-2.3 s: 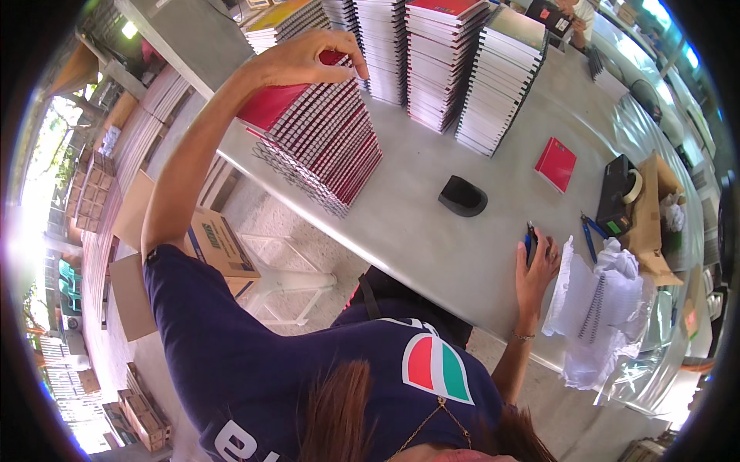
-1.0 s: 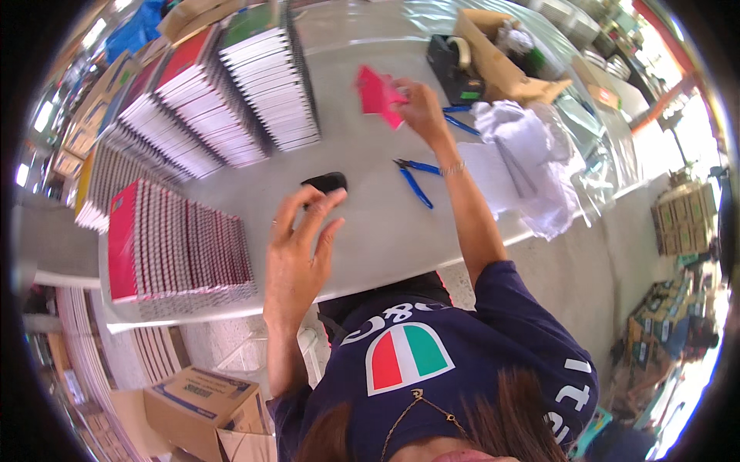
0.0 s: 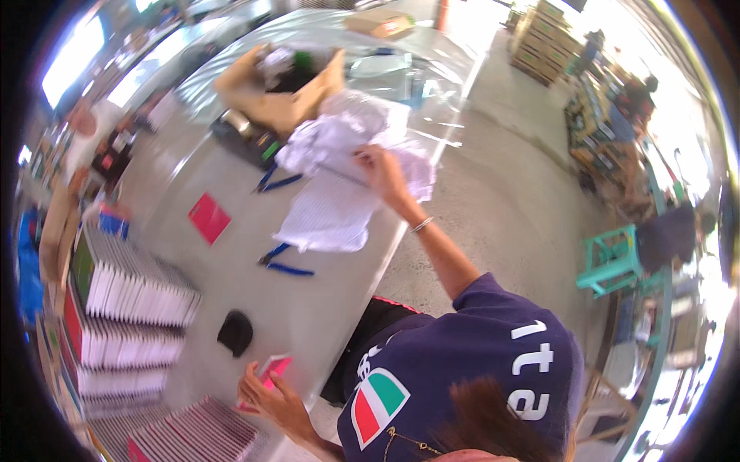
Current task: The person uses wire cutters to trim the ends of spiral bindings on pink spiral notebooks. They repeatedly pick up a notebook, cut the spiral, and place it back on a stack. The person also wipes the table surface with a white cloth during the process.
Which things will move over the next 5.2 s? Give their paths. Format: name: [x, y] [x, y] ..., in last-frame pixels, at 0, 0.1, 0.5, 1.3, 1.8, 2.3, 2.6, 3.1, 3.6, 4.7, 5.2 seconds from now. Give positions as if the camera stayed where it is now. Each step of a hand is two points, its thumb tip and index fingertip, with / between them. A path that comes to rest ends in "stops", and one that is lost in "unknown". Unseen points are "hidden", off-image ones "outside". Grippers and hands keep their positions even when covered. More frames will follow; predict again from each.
black spiral binding coil: [342, 176] [338, 169] [325, 213] [300, 318] [295, 323] [296, 323] [292, 321] [289, 315] [288, 312] [286, 322] [307, 331]
left hand: [270, 374]/[256, 370] [277, 362]/[257, 369] [273, 354]/[260, 369] [278, 362]/[267, 360] [288, 355]/[278, 351] [285, 356]/[275, 352] [285, 358]/[272, 350] [285, 356]/[266, 349] [287, 355]/[268, 349] [282, 365]/[251, 388] [284, 364]/[239, 379]
right hand: [358, 159]/[354, 151] [337, 169]/[330, 158] [276, 238]/[270, 206] [279, 358]/[271, 355] [288, 344]/[278, 341] [290, 344]/[281, 342] [287, 337]/[276, 337] [287, 331]/[270, 335] [286, 330]/[273, 332] [281, 352]/[276, 348] [249, 332]/[247, 329]

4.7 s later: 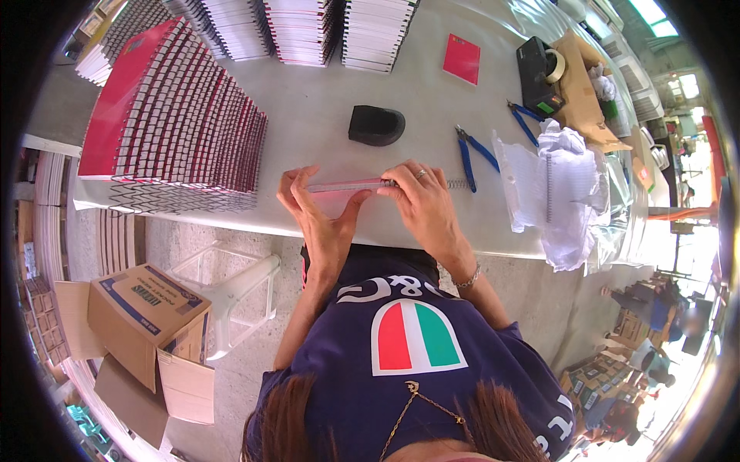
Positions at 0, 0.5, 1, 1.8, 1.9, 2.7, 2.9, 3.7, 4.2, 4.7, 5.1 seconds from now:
pink notebook: [345, 191] [341, 181] [339, 180] [344, 181] [345, 183] [356, 169] [356, 160] [359, 158] [353, 167] [50, 124] [102, 100]
blue-handled wire cutters: [472, 152] [472, 152] [472, 152] [472, 152] [472, 152] [472, 152] [470, 146] [346, 209] [393, 209] [463, 138] [467, 140]
black rubber pad: [377, 125] [369, 127] [383, 174] [380, 171] [382, 181] [362, 121] stops
black spiral binding coil: [425, 184] [417, 208] [415, 208] [384, 198] [384, 198] [364, 152] [361, 140] [357, 143] [353, 146] hidden hidden
left hand: [359, 192]/[318, 168] [358, 193]/[314, 148] [363, 197]/[299, 138] [360, 199]/[317, 138] [360, 199]/[317, 138] [346, 168]/[322, 146] [333, 163]/[321, 149] [323, 181]/[323, 161] [327, 183]/[324, 162] [44, 140]/[42, 140] [74, 131]/[82, 134]
right hand: [385, 188]/[386, 181] [377, 141]/[376, 137] [429, 187]/[412, 185] [400, 176]/[405, 182] [397, 174]/[402, 181] [409, 130]/[414, 108] [459, 154]/[478, 134] [350, 219]/[351, 180] [389, 196]/[377, 184] [457, 142]/[468, 125] [459, 144]/[469, 126]

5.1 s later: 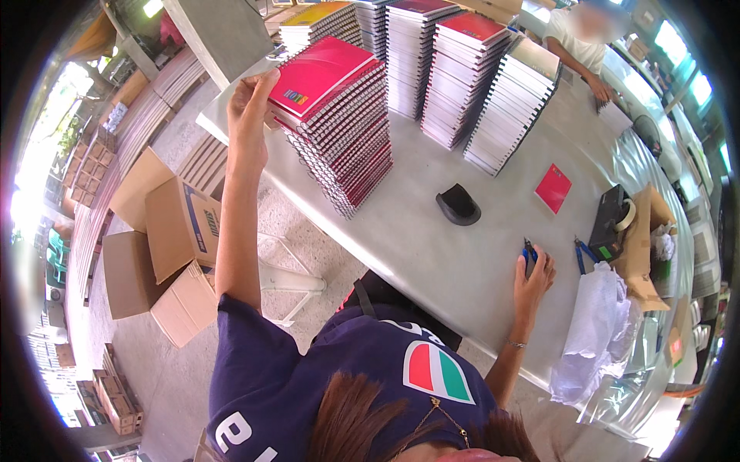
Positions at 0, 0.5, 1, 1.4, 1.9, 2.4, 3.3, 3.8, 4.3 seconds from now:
pink notebook: [553, 188] [553, 188] [553, 188] [555, 184] [561, 199] [485, 247] [458, 247] stops
black rubber pad: [458, 204] [458, 204] [458, 204] [461, 205] [489, 209] stops
black spiral binding coil: [579, 326] [579, 326] [579, 326] [579, 326] [579, 326] [582, 331] [533, 309] [496, 292] [508, 297]
left hand: [271, 70]/[269, 77] [275, 83]/[275, 79] [344, 189]/[349, 177] [451, 233]/[459, 207] [498, 220]/[516, 183] [452, 229]/[462, 222] [456, 256]/[447, 232] [454, 255]/[448, 237] [453, 252]/[451, 239]
right hand: [522, 259]/[537, 247] [522, 262]/[538, 250] [539, 188]/[568, 193] [535, 185]/[573, 187] [529, 223]/[578, 194] [569, 319]/[583, 321] [524, 280]/[528, 269] [464, 268]/[465, 259] [469, 265]/[470, 259]

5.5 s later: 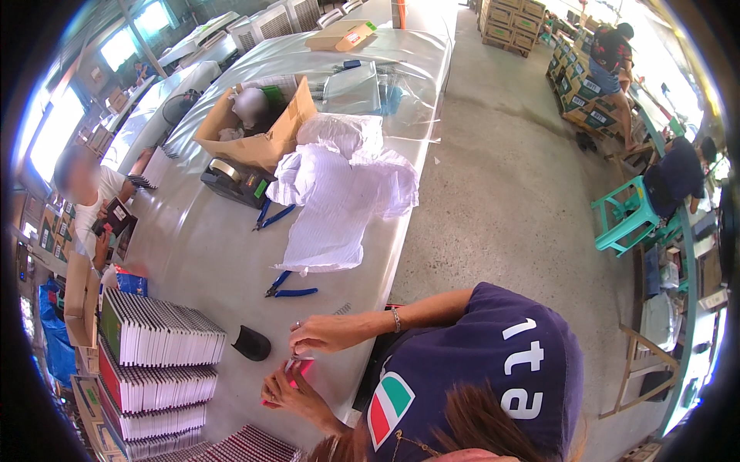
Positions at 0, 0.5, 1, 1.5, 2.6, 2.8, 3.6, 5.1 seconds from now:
pink notebook: [290, 377] [291, 377] [290, 379] [291, 378] [290, 401] [288, 403] [290, 387] [293, 387]
black rubber pad: [251, 343] [251, 343] [251, 343] [251, 343] [256, 341] [265, 343] [272, 333] [298, 355]
black spiral binding coil: [320, 330] [317, 332] [314, 330] [307, 327] [309, 364] [302, 372] [311, 366] [312, 377]
left hand: [294, 364]/[284, 365] [294, 365]/[285, 365] [295, 366]/[277, 357] [289, 367]/[271, 358] [302, 391]/[280, 406] [298, 393]/[276, 408] [303, 377]/[277, 391] [303, 384]/[259, 393]
right hand: [301, 354]/[299, 353] [303, 361]/[301, 359] [299, 363]/[289, 358] [293, 364]/[285, 355] [280, 336]/[262, 331] [287, 340]/[273, 333] [278, 327]/[275, 320] [299, 351]/[308, 340]

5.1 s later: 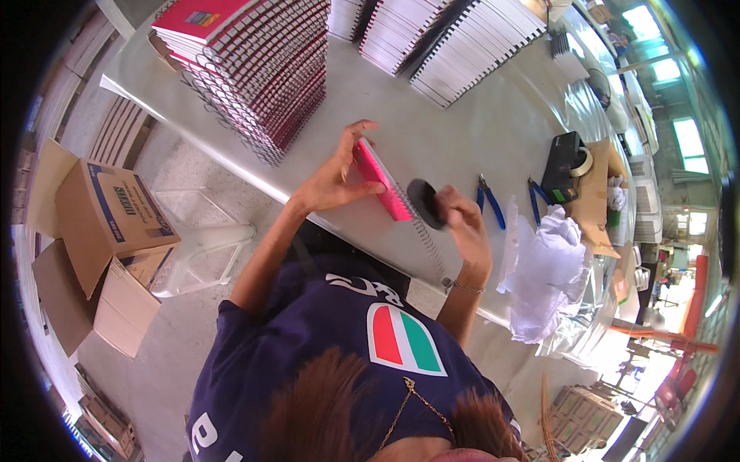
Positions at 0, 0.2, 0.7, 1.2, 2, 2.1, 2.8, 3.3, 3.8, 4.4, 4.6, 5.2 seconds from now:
blue-handled wire cutters: [488, 200] [488, 200] [488, 200] [488, 200] [488, 200] [488, 200] [424, 213] [411, 212] [393, 213] [388, 219] [383, 222] [385, 257]
black rubber pad: [425, 203] [436, 220] [419, 204] [405, 197] [403, 144] [413, 145] stops
black spiral binding coil: [419, 228] [416, 231] [405, 219] [400, 211] [396, 181] [400, 166] [407, 173] [403, 177] [403, 177] [403, 188] [402, 184] [405, 176]
left hand: [385, 194]/[380, 132] [384, 194]/[385, 134] [378, 198]/[388, 141] [377, 198]/[384, 145] [378, 179]/[379, 134] [374, 168]/[371, 137] [376, 173]/[375, 160] [373, 180]/[372, 176] [373, 183]/[375, 171] [373, 189]/[380, 178] [372, 189]/[381, 176] [355, 198]/[384, 172]
right hand: [443, 216]/[441, 221] [449, 221]/[442, 223] [456, 229]/[444, 228] [428, 190]/[424, 201] [409, 153]/[411, 149] [432, 149]/[439, 136] [410, 217]/[430, 193] [394, 221]/[414, 194] [381, 226]/[398, 198] [374, 231]/[392, 200] [371, 235]/[388, 205] [381, 241]/[370, 214]

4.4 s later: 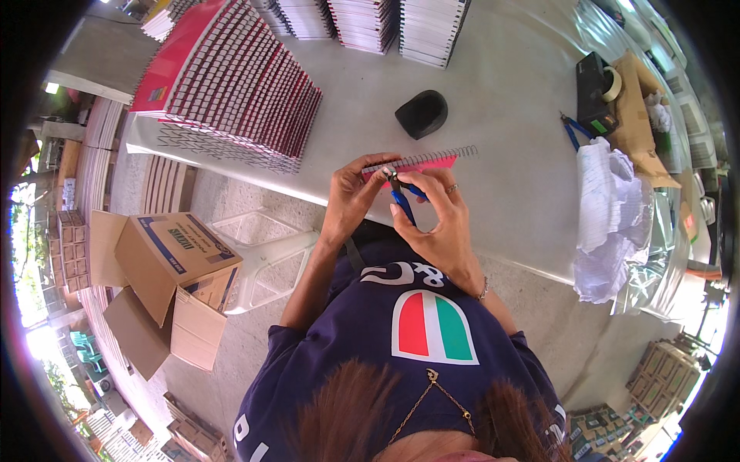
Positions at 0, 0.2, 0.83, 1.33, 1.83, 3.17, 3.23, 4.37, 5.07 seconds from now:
pink notebook: [409, 167] [409, 167] [412, 159] [311, 101] [141, 36] [185, 74] [185, 76] [182, 53] [182, 53]
blue-handled wire cutters: [401, 194] [396, 199] [400, 233] [519, 138] [518, 145] [524, 145] [525, 146] [521, 153] [528, 150]
black spiral binding coil: [420, 159] [417, 155] [415, 147] [290, 59] hidden hidden hidden hidden hidden
crumpled white wrapping sheet: [608, 218] [608, 218] [608, 218] [608, 218] [608, 218] [608, 218] [608, 218] [608, 218] [591, 226]
left hand: [389, 168]/[395, 155] [388, 169]/[394, 153] [373, 182]/[391, 149] [249, 101]/[238, 64] unknown
right hand: [396, 209]/[403, 175] [394, 214]/[400, 180] [396, 218]/[384, 194] [512, 143]/[520, 130] [512, 146]/[522, 132] [518, 147]/[527, 135] [519, 146]/[527, 135] [525, 152]/[540, 135] [588, 280]/[587, 284]

